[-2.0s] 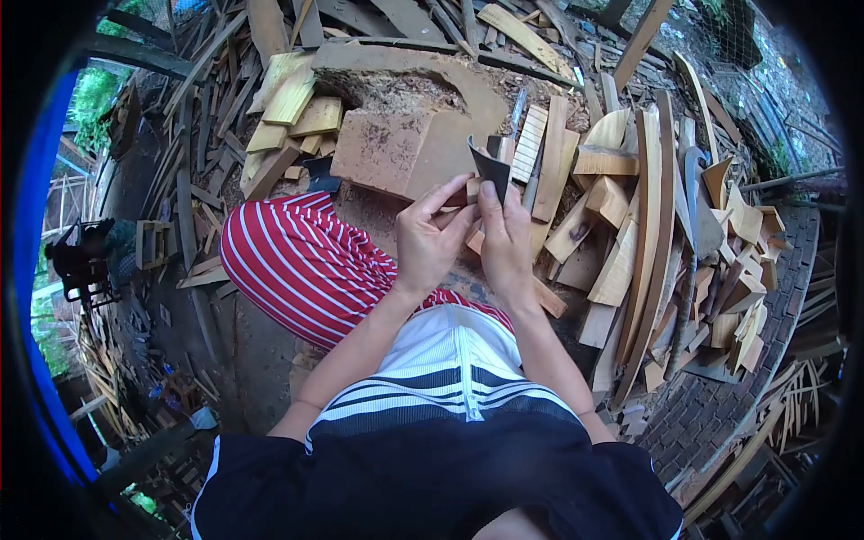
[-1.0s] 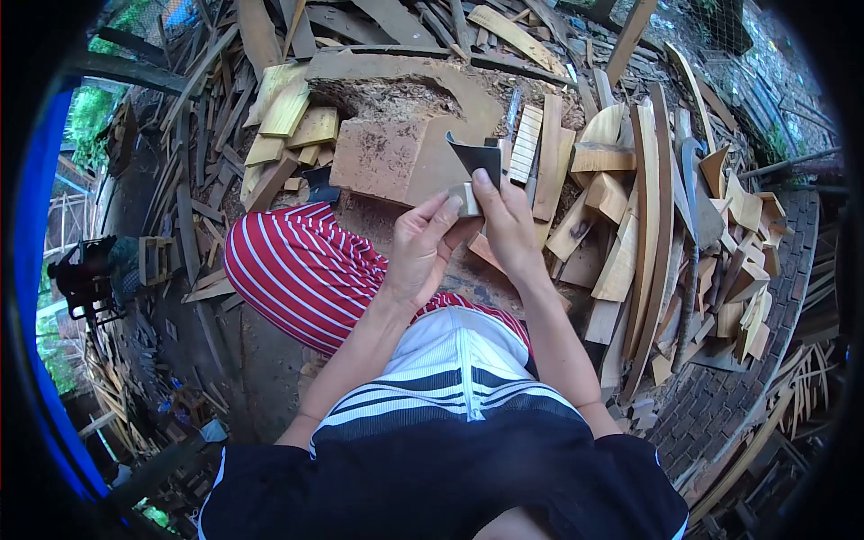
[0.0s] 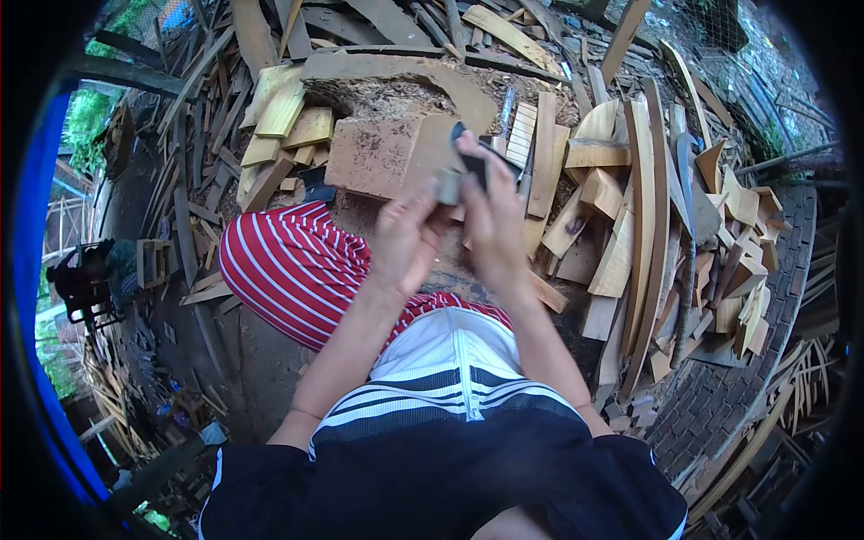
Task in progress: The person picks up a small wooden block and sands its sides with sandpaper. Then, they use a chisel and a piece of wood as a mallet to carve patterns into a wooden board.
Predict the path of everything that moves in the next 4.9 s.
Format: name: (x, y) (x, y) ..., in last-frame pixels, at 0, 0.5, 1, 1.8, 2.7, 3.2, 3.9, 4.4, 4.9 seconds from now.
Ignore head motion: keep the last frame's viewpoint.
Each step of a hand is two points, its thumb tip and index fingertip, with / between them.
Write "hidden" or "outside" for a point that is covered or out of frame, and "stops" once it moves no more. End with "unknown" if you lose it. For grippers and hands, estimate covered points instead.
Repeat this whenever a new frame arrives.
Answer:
small wooden block: (448, 188) (438, 166) (457, 186) (521, 169) (564, 164) (581, 178) (567, 180) (538, 155) (542, 191)
dark sandpaper sheet: (479, 158) (482, 169) (474, 153) (516, 140) (575, 156) (579, 176) (552, 190) (516, 226) (511, 250)
left hand: (425, 184)/(443, 177) (428, 175)/(439, 155) (443, 182)/(462, 172) (516, 166)/(529, 166) (565, 163)/(565, 155) (580, 183)/(580, 171) (570, 184)/(567, 171) (524, 149)/(545, 156) (539, 180)/(543, 186)
right hand: (462, 185)/(462, 145) (453, 217)/(451, 163) (472, 170)/(471, 144) (529, 155)/(516, 149) (591, 169)/(565, 174) (601, 187)/(573, 172) (576, 191)/(560, 182) (521, 229)/(524, 214) (555, 196)/(553, 179)

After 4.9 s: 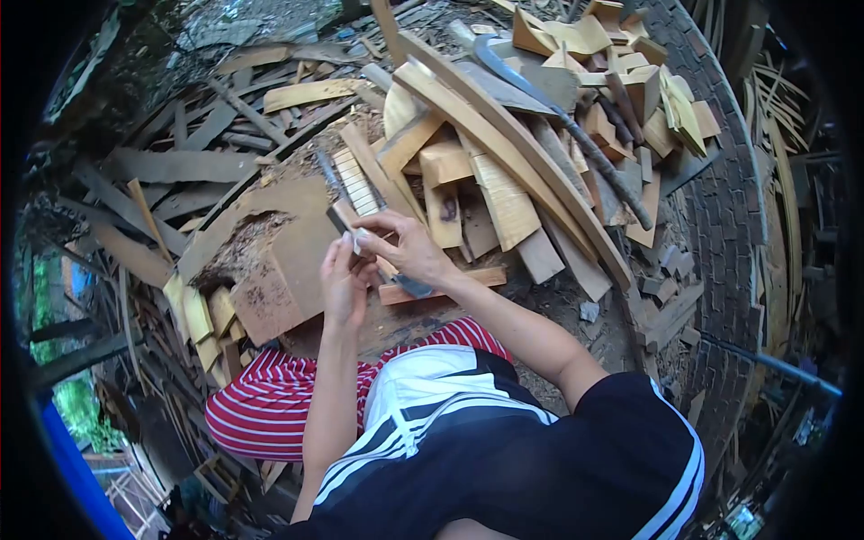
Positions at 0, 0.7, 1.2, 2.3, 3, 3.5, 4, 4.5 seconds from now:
small wooden block: (356, 242) (364, 245) (498, 153) hidden hidden hidden hidden hidden
narrow yellow plank: hidden hidden hidden (232, 331) (239, 346) (242, 320) (257, 304) (265, 301)
left hand: (347, 237)/(358, 234) (365, 252)/(361, 237) (340, 272)/(326, 254) (243, 330)/(232, 335) (245, 360)/(258, 358) (270, 343)/(245, 341) (294, 324)/(257, 317) (303, 320)/(263, 308)
right hand: (362, 241)/(358, 224) (383, 231)/(368, 240) (508, 145)/(491, 145) (348, 269)/(348, 271) (349, 281)/(348, 280) (365, 283)/(363, 281) (368, 292)/(363, 286) (397, 274)/(386, 259)

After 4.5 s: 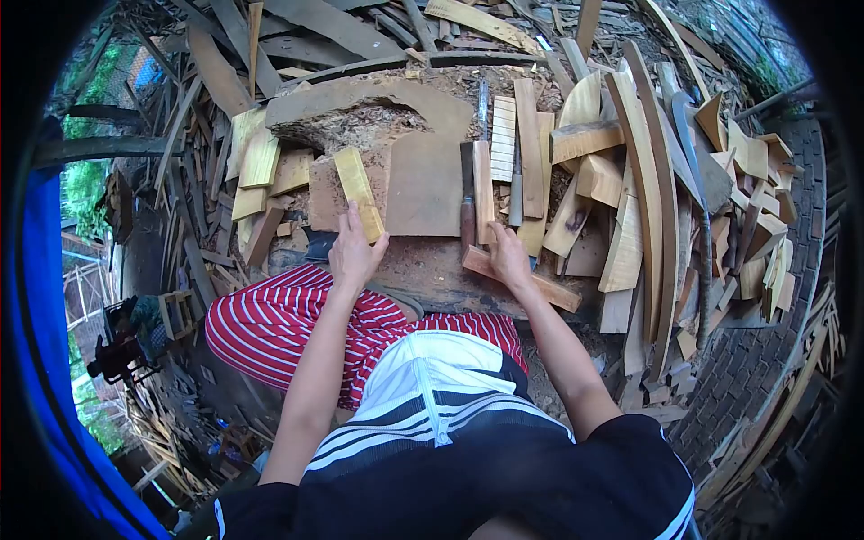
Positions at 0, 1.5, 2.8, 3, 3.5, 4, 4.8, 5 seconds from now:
wide yellow patterned board: hidden hidden hidden hidden hidden hidden (565, 180) (526, 171)
left hand: (385, 235)/(350, 200) (374, 229)/(357, 218) (438, 264)/(441, 233) (433, 259)/(436, 233) (440, 263)/(445, 242) (445, 252)/(450, 234) (422, 258)/(425, 242) (429, 251)/(433, 234)
right hand: (496, 245)/(493, 225) (514, 227)/(521, 221) (541, 241)/(588, 233) (558, 243)/(593, 222) (567, 250)/(602, 223) (563, 241)/(595, 215) (568, 156)/(562, 157) (536, 184)/(532, 191)

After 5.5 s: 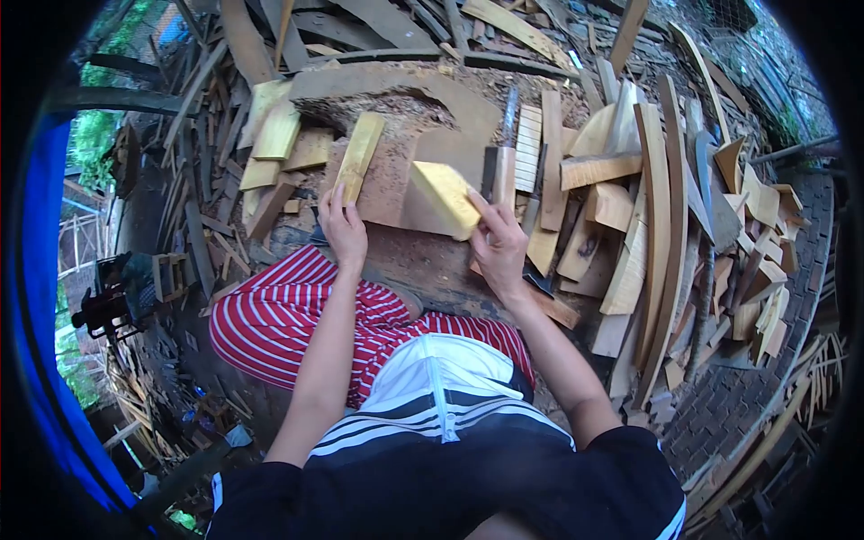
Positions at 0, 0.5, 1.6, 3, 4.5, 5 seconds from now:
narrow yellow plank: (358, 159) (287, 203) (313, 215) stops
wide yellow patterned board: (447, 198) (379, 187) (380, 177) (378, 187) stops
chisel with pale grey handle: (531, 213) (531, 213) (539, 207) (285, 218) (258, 153) (286, 139)
wooden stick mallet: (504, 186) (504, 186) (504, 186) (504, 186) (470, 203) (247, 94)
left hand: (353, 201)/(340, 182) (285, 236)/(282, 232) (393, 207)/(367, 176) (225, 161)/(248, 178) (266, 106)/(284, 130) (315, 107)/(321, 113)
right hand: (471, 222)/(473, 197) (401, 237)/(390, 201) (525, 235)/(534, 201) (497, 229)/(525, 208) (469, 225)/(477, 215) (277, 157)/(261, 57)

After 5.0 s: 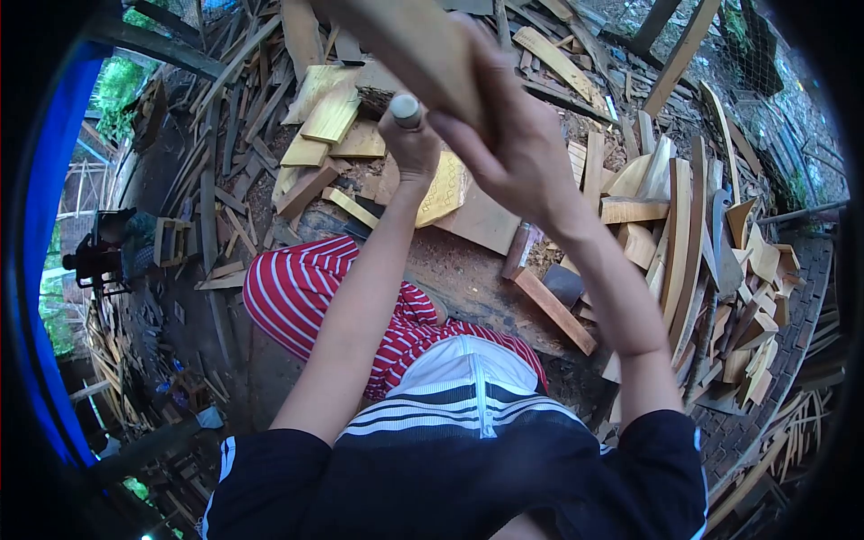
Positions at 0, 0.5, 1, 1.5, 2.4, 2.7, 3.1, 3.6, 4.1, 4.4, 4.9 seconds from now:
chisel with pale grey handle: (406, 113) (409, 110) (380, 131) (358, 150) (369, 138) (378, 140) (459, 193) (521, 217) (508, 237) (518, 230) (511, 241)
wooden stick mallet: (419, 54) (397, 63) (387, 92) (470, 195) (470, 190) (471, 186) (548, 239) (599, 279) (553, 260) stops
left hand: (422, 95)/(423, 102) (447, 99)/(437, 98) (420, 96)/(417, 104) (336, 123)/(336, 134) (360, 107)/(358, 120) (372, 107)/(369, 117) (470, 158)/(467, 174) (536, 210)/(529, 201) (494, 232)/(501, 231) (509, 244)/(510, 225) (581, 261)/(583, 228)
right hand: (443, 123)/(467, 28) (435, 119)/(436, 36) (426, 133)/(417, 63) (472, 217)/(494, 185) (475, 218)/(494, 186) (474, 218)/(491, 193) (541, 250)/(539, 252) (589, 294)/(592, 297) (588, 249)/(601, 240) (584, 241)/(597, 238) (580, 246)/(580, 221)

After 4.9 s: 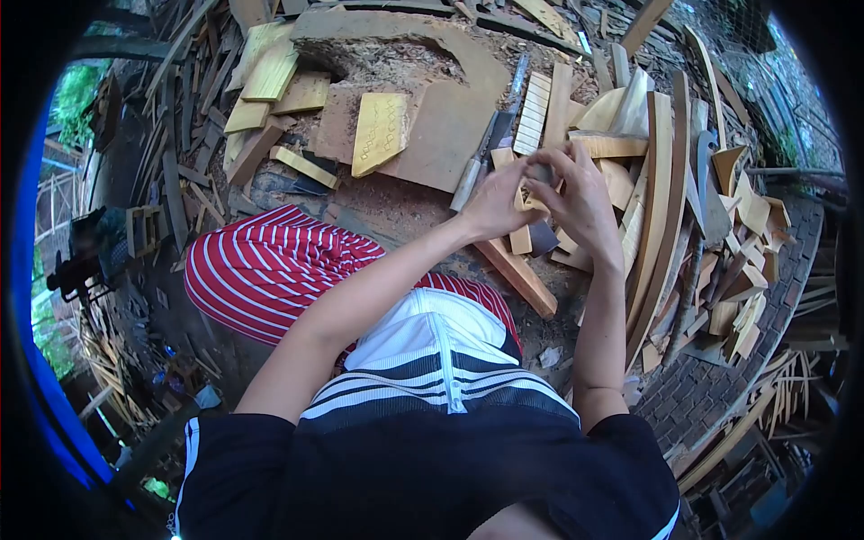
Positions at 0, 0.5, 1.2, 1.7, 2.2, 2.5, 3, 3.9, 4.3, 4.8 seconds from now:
wooden stick mallet: (512, 200) (509, 191) (519, 182) (508, 181) (245, 21) (186, 48) (241, 31) (419, 152) (421, 148) (366, 48)
chisel with dark handle: (540, 173) (331, 130) (299, 77) (303, 76) (309, 70) (301, 68) (323, 67) (292, 100) (304, 90) (315, 81)
left hand: (541, 202)/(542, 165) (277, 82)/(304, 97) (262, 34)/(291, 48) (268, 33)/(297, 47) (318, 42)/(318, 49) (322, 43)/(324, 43) (334, 36)/(333, 39) (257, 69)/(268, 81) (275, 55)/(283, 67) (320, 48)/(322, 59)
right hand: (536, 185)/(535, 157) (502, 221)/(527, 178) (513, 207)/(535, 183) (501, 204)/(522, 180) (286, 65)/outside (262, 71)/(229, 12) (273, 61)/(248, 5) (427, 172)/(446, 145) (429, 173)/(447, 143) (357, 61)/(381, 10)

